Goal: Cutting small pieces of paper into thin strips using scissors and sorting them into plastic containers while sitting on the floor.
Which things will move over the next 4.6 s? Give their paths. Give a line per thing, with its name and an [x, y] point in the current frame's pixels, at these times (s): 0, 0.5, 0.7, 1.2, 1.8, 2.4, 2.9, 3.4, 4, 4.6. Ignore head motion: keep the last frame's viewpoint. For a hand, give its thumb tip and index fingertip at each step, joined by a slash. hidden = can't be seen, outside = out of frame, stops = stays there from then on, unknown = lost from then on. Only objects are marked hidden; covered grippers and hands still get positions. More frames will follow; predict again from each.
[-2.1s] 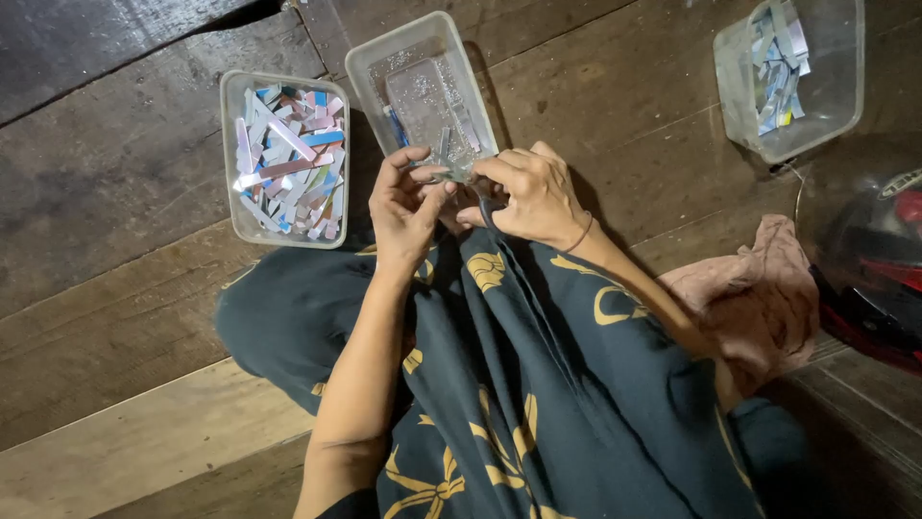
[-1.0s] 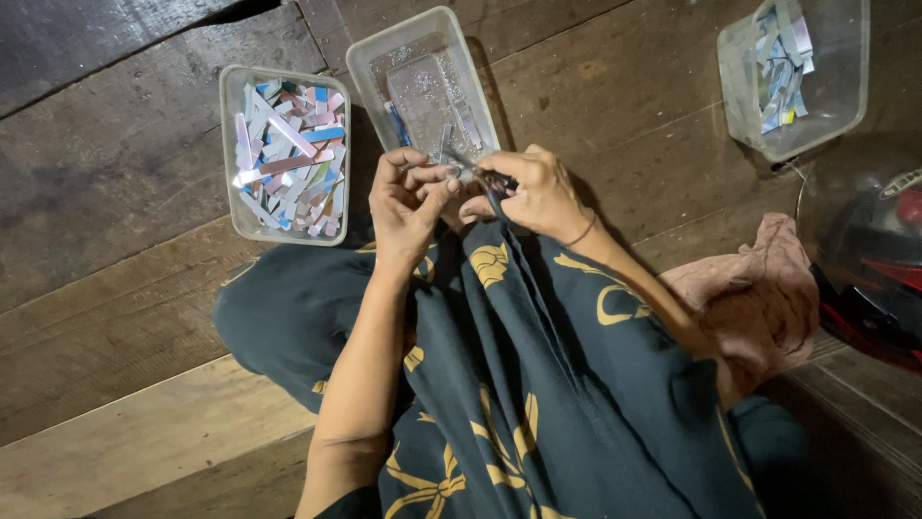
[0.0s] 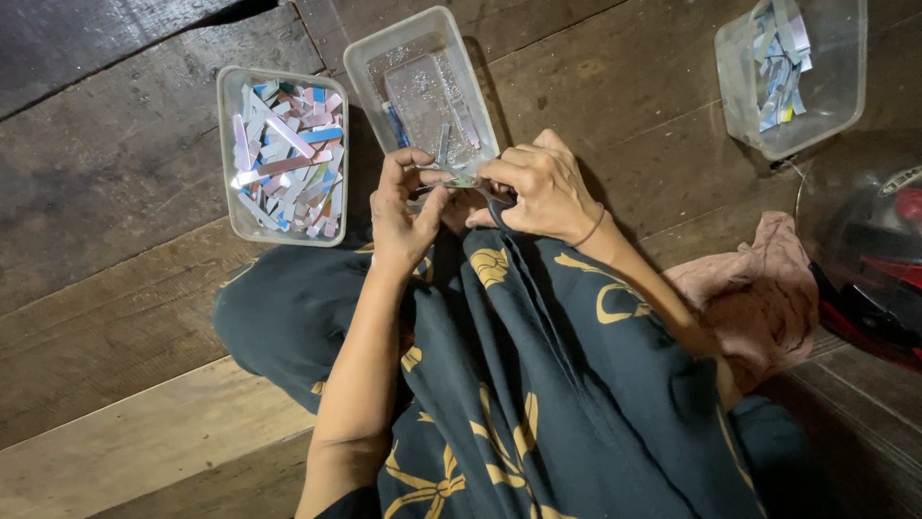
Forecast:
left hand: [450, 189]/[428, 161] [451, 188]/[428, 164] [454, 180]/[426, 156] [430, 171]/[409, 162] [440, 181]/[415, 149] [449, 183]/[418, 162] [451, 181]/[420, 157] [454, 182]/[423, 157] stops

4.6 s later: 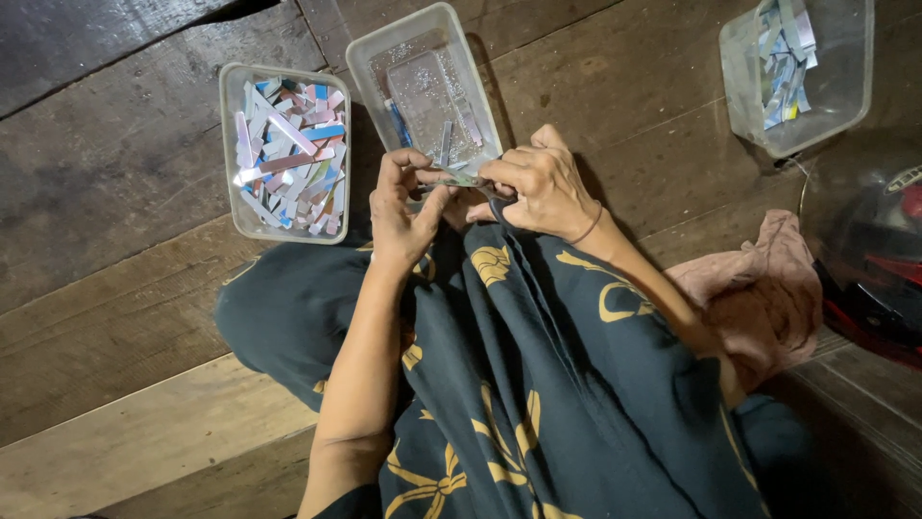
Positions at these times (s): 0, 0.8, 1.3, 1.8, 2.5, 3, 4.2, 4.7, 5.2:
black-handled scissors: [486, 187] [513, 153] [513, 161] [610, 155] [481, 94] [489, 214] [463, 155] stops
blue and grey paper strip: [445, 182] [313, 165] stops
grey-backed paper strip: hidden hidden hidden [417, 167] [399, 102] [397, 175] [437, 147] stops
left hand: [453, 185]/[427, 162] [441, 123]/[448, 105] [480, 141]/[471, 128] [424, 173]/[425, 154] [408, 100]/[402, 70] [404, 175]/[392, 147] [442, 151]/[416, 115] [440, 151]/[414, 124] [441, 143]/[412, 119]
right hand: [468, 209]/[484, 183] [497, 170]/[512, 134] [499, 187]/[513, 155] [597, 210]/[610, 155] [472, 155]/[483, 98] [444, 231]/[458, 193] [441, 194]/[463, 154] [450, 188]/[462, 158] [440, 186]/[458, 156]

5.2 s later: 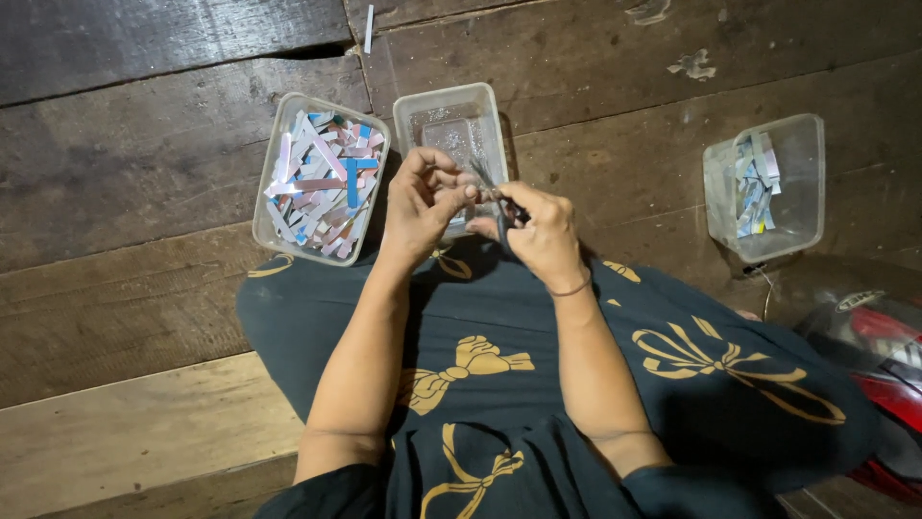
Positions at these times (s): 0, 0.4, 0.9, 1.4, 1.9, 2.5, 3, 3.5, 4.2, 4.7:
grey-backed paper strip: [470, 187] [458, 186] [460, 194] [453, 182] [446, 182] [450, 187] [463, 189] [464, 192] [457, 186] [447, 196]
left hand: [476, 185]/[454, 161] [473, 192]/[457, 158] [470, 198]/[457, 165] [466, 190]/[450, 162] [446, 171]/[432, 163] [456, 176]/[451, 161] [470, 195]/[453, 158] [469, 196]/[450, 162] [468, 190]/[450, 160] [462, 200]/[455, 164]
right hand: [468, 222]/[490, 199] [464, 235]/[492, 201] [465, 240]/[493, 205] [463, 236]/[481, 212] [463, 228]/[475, 212] [460, 228]/[478, 206] [459, 231]/[485, 203] stops

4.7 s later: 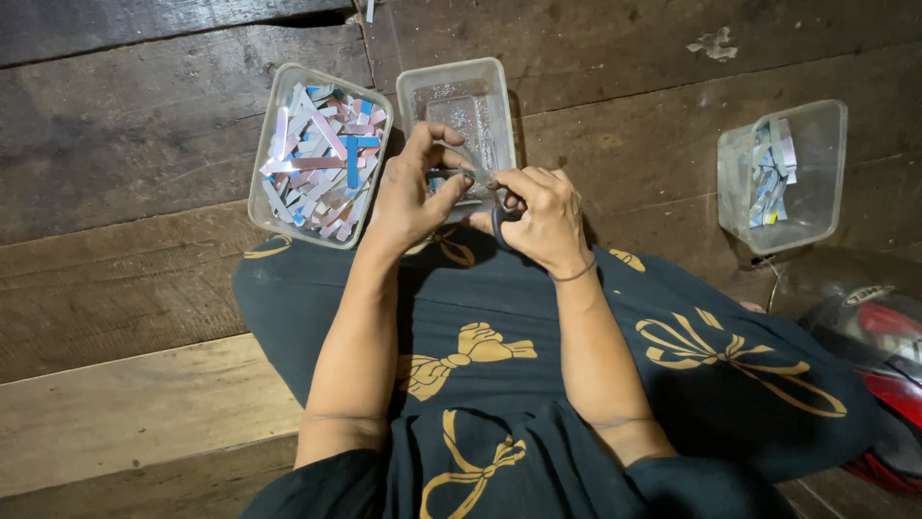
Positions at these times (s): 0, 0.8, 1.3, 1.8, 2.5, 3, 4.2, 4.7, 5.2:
black-handled scissors: [494, 186] [508, 180] [515, 166] stops
grey-backed paper strip: [452, 177] [425, 153] hidden hidden hidden hidden hidden [340, 120] [340, 120]
short bright blue paper strip: hidden hidden hidden hidden hidden hidden hidden [446, 181] [456, 163]
left hand: [468, 181]/[461, 142] [432, 166]/[426, 143] [395, 124]/[409, 119] [388, 154]/[418, 111] [382, 170]/[436, 91] [409, 149]/[420, 129] [409, 153]/[413, 151] [463, 191]/[460, 187] [465, 176]/[457, 154]
right hand: [470, 214]/[494, 188] [475, 203]/[500, 182] [482, 196]/[513, 166] [480, 195]/[511, 167] [483, 194]/[515, 166] [483, 194]/[512, 166] [487, 194]/[514, 173] [494, 185]/[515, 162] [484, 192]/[508, 168]

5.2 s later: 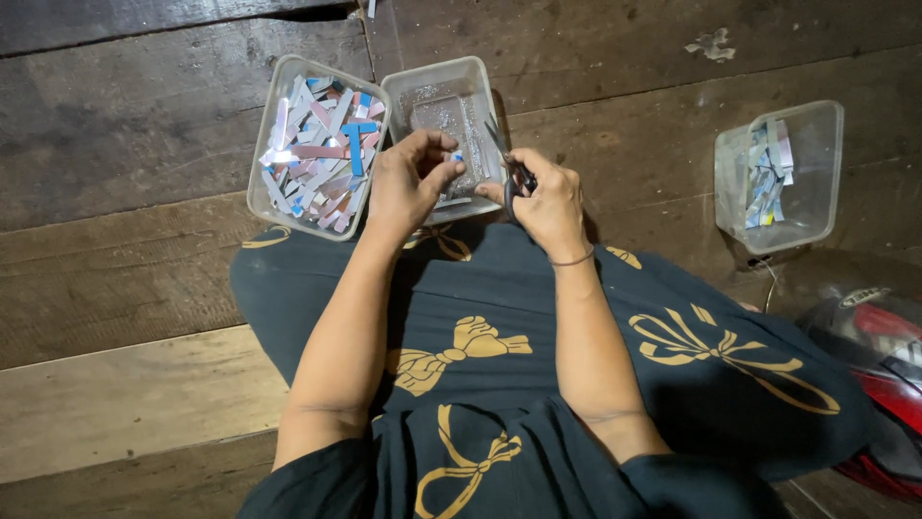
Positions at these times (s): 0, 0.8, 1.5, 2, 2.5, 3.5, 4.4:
black-handled scissors: [509, 163] [489, 179] [487, 180] [488, 178] [495, 175] [488, 187] [495, 186]
short bright blue paper strip: [454, 157] [465, 169] [465, 172] [464, 170] [454, 159] [453, 175] [454, 161]
left hand: [463, 170]/[456, 148] [469, 170]/[454, 129] [471, 172]/[452, 134] [476, 175]/[456, 141] [468, 162]/[463, 135] [467, 177]/[452, 142] [457, 160]/[438, 146]
right hand: [481, 186]/[506, 162] [462, 212]/[492, 176] [460, 213]/[490, 180] [459, 205]/[488, 180] [465, 206]/[494, 180] [463, 219]/[486, 189] [464, 208]/[479, 195]

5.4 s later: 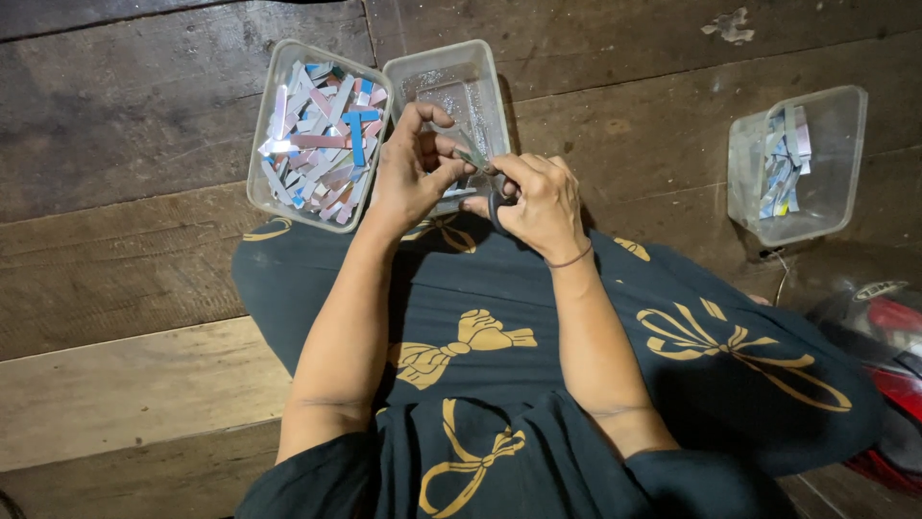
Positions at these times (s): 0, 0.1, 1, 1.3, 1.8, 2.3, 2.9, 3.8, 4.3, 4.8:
black-handled scissors: [491, 174] [491, 175] [495, 171] [494, 172] [494, 175] [511, 162] [509, 161] [513, 167] [520, 162] [519, 182]
short bright blue paper strip: [467, 163] [467, 163] [449, 157] [448, 160] [443, 161] [356, 129] hidden hidden hidden hidden
left hand: [470, 163]/[450, 119] [471, 162]/[450, 120] [467, 160]/[452, 118] [469, 167]/[456, 125] [470, 169]/[456, 129] [362, 147]/[359, 139] [392, 142]/[402, 124] [412, 151]/[413, 121] [430, 174]/[437, 154] [471, 168]/[459, 153]
right hand: [464, 204]/[490, 172] [465, 204]/[492, 174] [465, 203]/[493, 174] [469, 206]/[493, 174] [467, 208]/[493, 176] [479, 186]/[505, 163] [481, 193]/[511, 167] [491, 191]/[510, 162] [501, 184]/[522, 156] [490, 195]/[514, 164]

